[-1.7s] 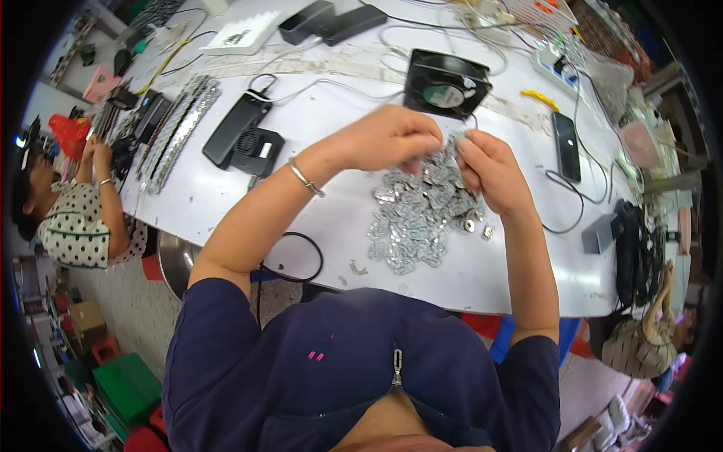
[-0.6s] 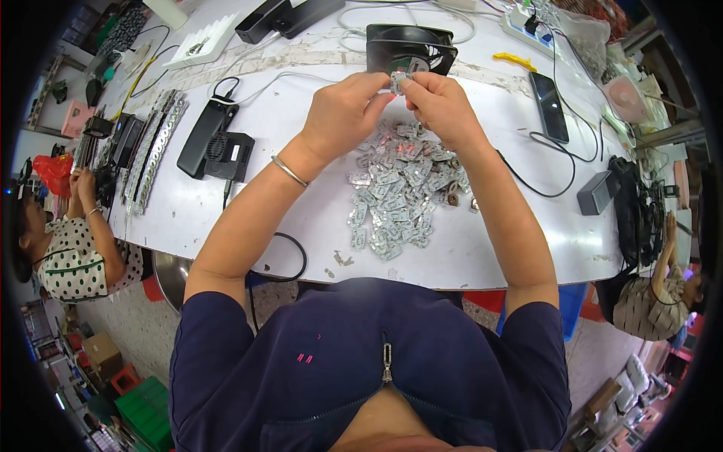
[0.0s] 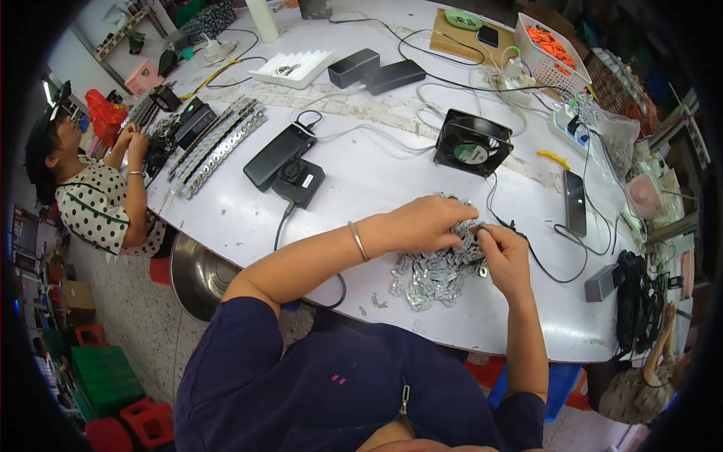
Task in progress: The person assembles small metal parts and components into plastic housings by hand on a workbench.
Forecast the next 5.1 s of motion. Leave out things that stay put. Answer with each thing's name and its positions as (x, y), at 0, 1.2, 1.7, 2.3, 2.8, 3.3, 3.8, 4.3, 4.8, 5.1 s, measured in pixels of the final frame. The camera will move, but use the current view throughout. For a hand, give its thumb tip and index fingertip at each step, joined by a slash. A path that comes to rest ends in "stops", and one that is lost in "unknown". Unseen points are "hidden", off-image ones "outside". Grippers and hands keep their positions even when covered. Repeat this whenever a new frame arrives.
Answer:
small silver metal part: (474, 229) (475, 228) (470, 228) (478, 229) (469, 220) (462, 218) (463, 191) (449, 163) (484, 200) (495, 228)
left hand: (458, 244)/(472, 221) (465, 236)/(450, 238) (461, 237)/(450, 239) (444, 202)/(455, 210) (442, 226)/(460, 209) (445, 219)/(457, 210) (448, 201)/(453, 185) (444, 173)/(448, 159) (470, 212)/(468, 206) (484, 241)/(479, 232)
right hand: (479, 233)/(478, 240) (477, 229)/(475, 244) (473, 229)/(466, 238) (482, 227)/(480, 246) (470, 223)/(467, 240) (465, 217)/(462, 233) (468, 193)/(467, 204) (458, 166)/(456, 179) (494, 195)/(489, 209) (500, 228)/(496, 241)

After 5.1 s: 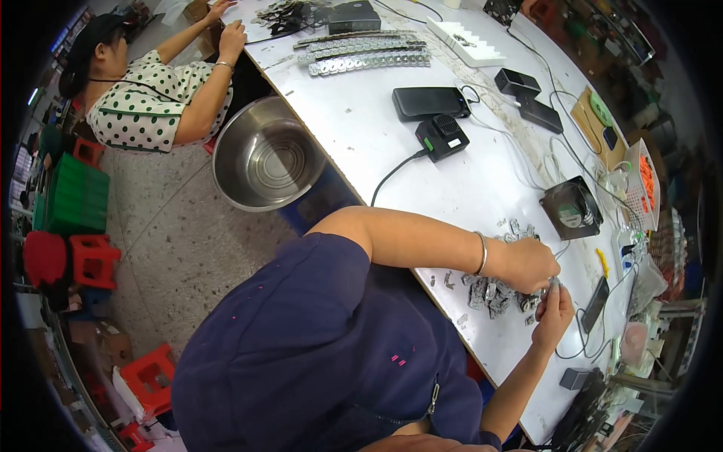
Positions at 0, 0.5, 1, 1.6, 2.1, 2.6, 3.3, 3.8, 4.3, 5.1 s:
small silver metal part: (554, 281) (555, 285) (553, 282) (557, 234) (559, 232) (558, 241) (563, 226) (560, 254) (539, 277) (548, 266)
left hand: (542, 285)/(541, 277) (543, 285)/(538, 280) (536, 270)/(544, 264) (550, 234)/(560, 226) (549, 232)/(556, 226) (552, 234)/(562, 233) (552, 220)/(564, 213) (553, 251)/(557, 243) (538, 268)/(537, 264) (543, 242)/(540, 239)
right hand: (556, 284)/(547, 292) (556, 287)/(546, 296) (552, 286)/(541, 295) (558, 237)/(548, 241) (560, 233)/(550, 239) (560, 242)/(551, 255) (564, 227)/(554, 235) (560, 257)/(549, 266) (539, 281)/(529, 285) (550, 270)/(539, 266)

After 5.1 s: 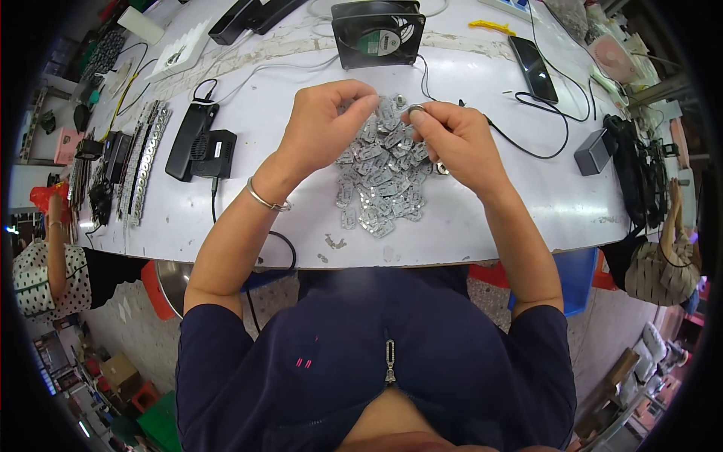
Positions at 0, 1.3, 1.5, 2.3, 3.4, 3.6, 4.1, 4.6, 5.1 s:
small silver metal part: (411, 113) (412, 110) (410, 109) (381, 65) (377, 64) (390, 85) (429, 128) (388, 133) (387, 120)
left hand: (372, 104)/(373, 103) (393, 110)/(404, 88) (394, 112)/(404, 94) (360, 67)/(369, 53) (365, 73)/(362, 65) (380, 91)/(377, 86) (404, 142)/(416, 107) (388, 144)/(416, 85) (384, 141)/(373, 143)
right hand: (416, 116)/(406, 123) (421, 107)/(419, 129) (418, 106)/(421, 130) (386, 65)/(392, 80) (382, 63)/(382, 79) (396, 95)/(403, 104) (438, 129)/(430, 133) (394, 133)/(399, 148) (396, 123)/(409, 137)

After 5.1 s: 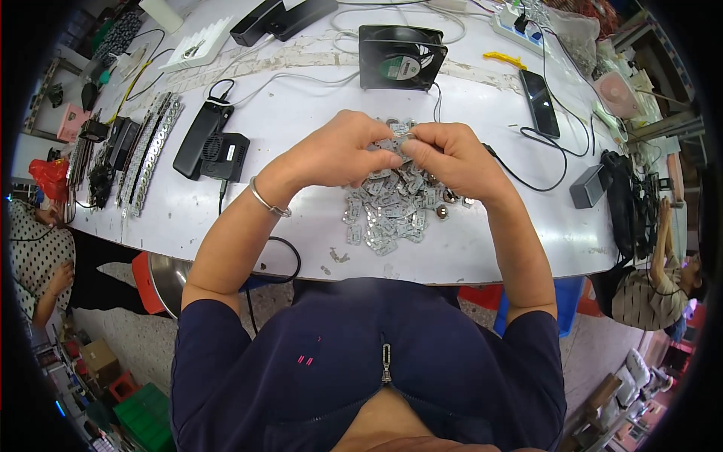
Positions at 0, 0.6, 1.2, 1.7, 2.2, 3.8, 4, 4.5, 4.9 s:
small silver metal part: (400, 145) (410, 131) (419, 108) (403, 93) (402, 90) (432, 148) (428, 156) (447, 155) (448, 161)
left hand: (395, 165)/(384, 165) (407, 146)/(392, 161) (378, 99)/(387, 108) (388, 99)/(393, 84) (381, 90)/(392, 78) (422, 167)/(446, 124) (420, 173)/(444, 117) (434, 176)/(437, 142) (429, 175)/(413, 175)
right hand: (408, 148)/(418, 162) (417, 135)/(429, 155) (420, 107)/(422, 126) (406, 94)/(411, 110) (405, 90)/(408, 103) (434, 150)/(426, 153) (433, 154)/(426, 163) (453, 154)/(447, 164) (451, 163)/(447, 172)

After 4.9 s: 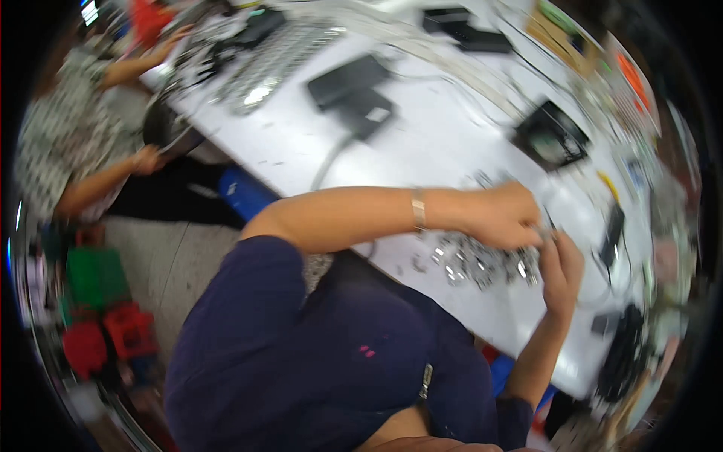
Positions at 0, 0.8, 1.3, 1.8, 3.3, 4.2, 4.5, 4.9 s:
small silver metal part: (546, 235) (536, 186) (528, 183) (526, 151) (525, 193) (520, 194) (527, 187) (530, 151)
left hand: (531, 238)/(515, 231) (509, 151)/(508, 178) (510, 178)/(526, 168) (514, 147)/(526, 140) (503, 195)/(548, 177) (514, 203)/(547, 182) (514, 180)/(533, 173) (518, 148)/(532, 138)
right hand: (545, 238)/(536, 243) (536, 188)/(527, 203) (532, 183)/(523, 199) (530, 153)/(522, 169) (528, 197)/(514, 197) (521, 196)/(512, 208) (531, 184)/(524, 200) (535, 153)/(523, 167)

